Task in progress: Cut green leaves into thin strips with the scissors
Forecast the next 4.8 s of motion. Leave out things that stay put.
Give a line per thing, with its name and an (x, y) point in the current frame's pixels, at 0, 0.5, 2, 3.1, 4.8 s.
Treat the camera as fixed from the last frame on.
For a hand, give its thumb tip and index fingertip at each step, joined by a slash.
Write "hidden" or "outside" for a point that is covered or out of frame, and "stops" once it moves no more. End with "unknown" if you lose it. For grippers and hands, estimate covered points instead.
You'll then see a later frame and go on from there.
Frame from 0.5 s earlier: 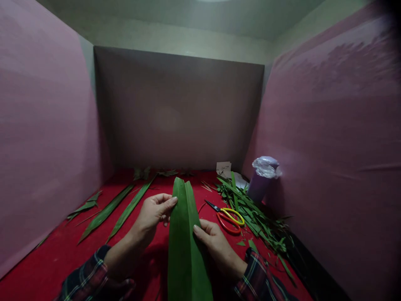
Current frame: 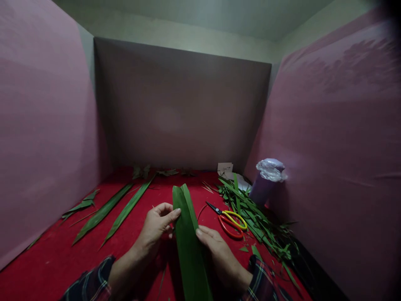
broad green leaf: (194, 226) (195, 235) (190, 201) hidden hidden
broad green leaf: (188, 244) (184, 243) (185, 219) (178, 232) (172, 248)
left hand: (182, 209)/(175, 215) (186, 216)/(181, 209) (181, 213)/(182, 217) (180, 214)/(175, 226) (171, 207)/(168, 212)
right hand: (195, 228)/(185, 229) (194, 238)/(190, 252) (188, 242)/(182, 250) (179, 232)/(184, 242) (178, 253)/(170, 250)

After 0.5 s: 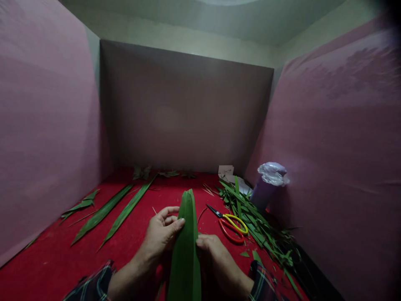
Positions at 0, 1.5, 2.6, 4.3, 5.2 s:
broad green leaf: (196, 238) (192, 203) hidden hidden hidden
broad green leaf: (185, 247) (186, 222) (179, 235) (173, 251) (179, 226)
left hand: (188, 219)/(182, 212) (183, 216)/(183, 220) (181, 217)/(176, 229) (172, 209)/(169, 215) (176, 212)/(180, 220)
right hand: (195, 242)/(191, 256) (189, 246)/(182, 254) (180, 235)/(184, 246) (179, 257)/(171, 254) (185, 232)/(190, 251)

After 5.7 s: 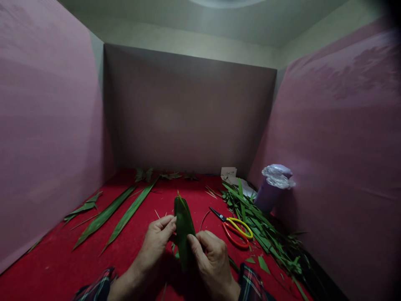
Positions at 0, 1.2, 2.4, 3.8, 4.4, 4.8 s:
broad green leaf: (184, 231) (187, 240) (199, 245) (189, 261) (186, 252) (183, 244)
left hand: (182, 219)/(182, 231) (186, 223)/(189, 230) (206, 259)/(202, 261) (201, 241)/(197, 244) (193, 229)/(191, 235) (187, 224)/(185, 231)
right hand: (192, 235)/(196, 254) (202, 225)/(199, 239) (210, 213)/(210, 222) (196, 227)/(196, 234) (193, 241)/(195, 217) (188, 236)/(188, 248)

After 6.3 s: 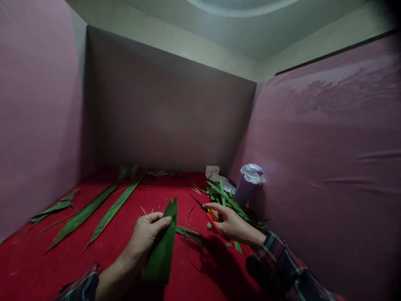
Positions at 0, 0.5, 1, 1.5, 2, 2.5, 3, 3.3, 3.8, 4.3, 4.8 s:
scissors with red and yellow handles: (210, 214) (207, 232) (208, 234) (209, 237) (208, 241) (210, 240) (257, 219) (266, 213) (264, 214) (268, 237) (258, 257)
broad green leaf: (163, 244) (164, 248) (166, 251) (164, 254) (163, 255) (163, 252) (193, 219) (204, 211) (206, 204) (208, 232) (186, 229)
left hand: (174, 217)/(172, 223) (176, 220)/(173, 227) (180, 223)/(174, 232) (181, 227)/(175, 235) (180, 229)/(174, 235) (182, 227)/(173, 233) (214, 204)/(204, 206) (223, 200)/(215, 201) (218, 189)/(211, 192) (211, 207)/(207, 208) (178, 205)/(175, 206)
right hand: (208, 224)/(204, 208) (205, 251)/(204, 234) (200, 250)/(203, 235) (199, 253)/(203, 240) (198, 252)/(205, 249) (199, 254)/(204, 244) (226, 220)/(221, 222) (234, 214)/(236, 222) (235, 214)/(235, 218) (213, 222)/(222, 214) (218, 235)/(225, 221)

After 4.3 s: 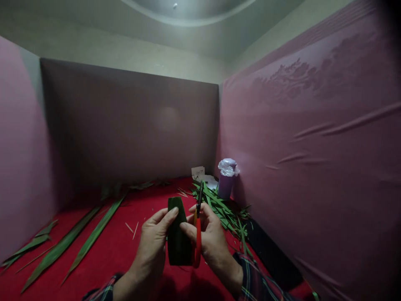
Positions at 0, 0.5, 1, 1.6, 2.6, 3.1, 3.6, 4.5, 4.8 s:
scissors with red and yellow handles: (198, 226) (198, 235) (193, 257) (190, 239) (237, 237) (188, 216) (171, 236) (174, 240) (176, 243)
broad green leaf: (178, 234) (157, 236) (162, 239) (169, 247) hidden (138, 237) (128, 240) (143, 242) (144, 243)
left hand: (180, 210)/(179, 211) (147, 215)/(146, 217) (150, 230)/(150, 224) (172, 255)/(173, 240) unknown
right hand: (180, 224)/(192, 214) (180, 234)/(194, 220) (177, 241)/(191, 232) (188, 248)/(183, 234) (246, 245)/(232, 234) (181, 210)/(181, 214) (176, 231)/(161, 241) (182, 229)/(163, 245) (185, 232)/(167, 248)

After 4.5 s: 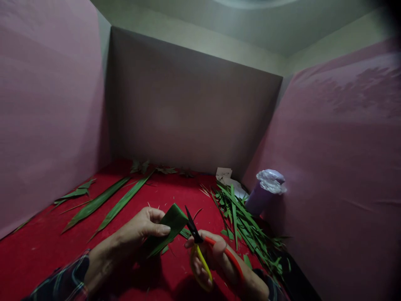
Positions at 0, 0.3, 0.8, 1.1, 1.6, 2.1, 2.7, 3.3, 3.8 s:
scissors with red and yellow handles: (204, 247) (204, 250) (201, 253) (202, 252) (200, 255) (198, 255) (198, 257) (197, 256) (214, 207)
broad green leaf: (167, 231) (167, 232) (163, 234) (164, 237) (160, 239) (161, 240) (164, 243) (164, 243) (164, 237)
left hand: (172, 231)/(172, 232) (171, 232)/(169, 233) (168, 233)/(168, 235) (168, 237)/(168, 237) (166, 238)/(167, 235) (164, 241)/(165, 239) (165, 245)/(166, 238) (164, 247)/(165, 235) (173, 228)/(170, 228)
right hand: (219, 240)/(188, 245) (220, 244)/(191, 249) (211, 252)/(191, 251) (210, 252)/(193, 246) (212, 257)/(189, 251) (208, 258)/(189, 248) (207, 261)/(188, 263) (204, 260)/(188, 260) (220, 214)/(217, 211)

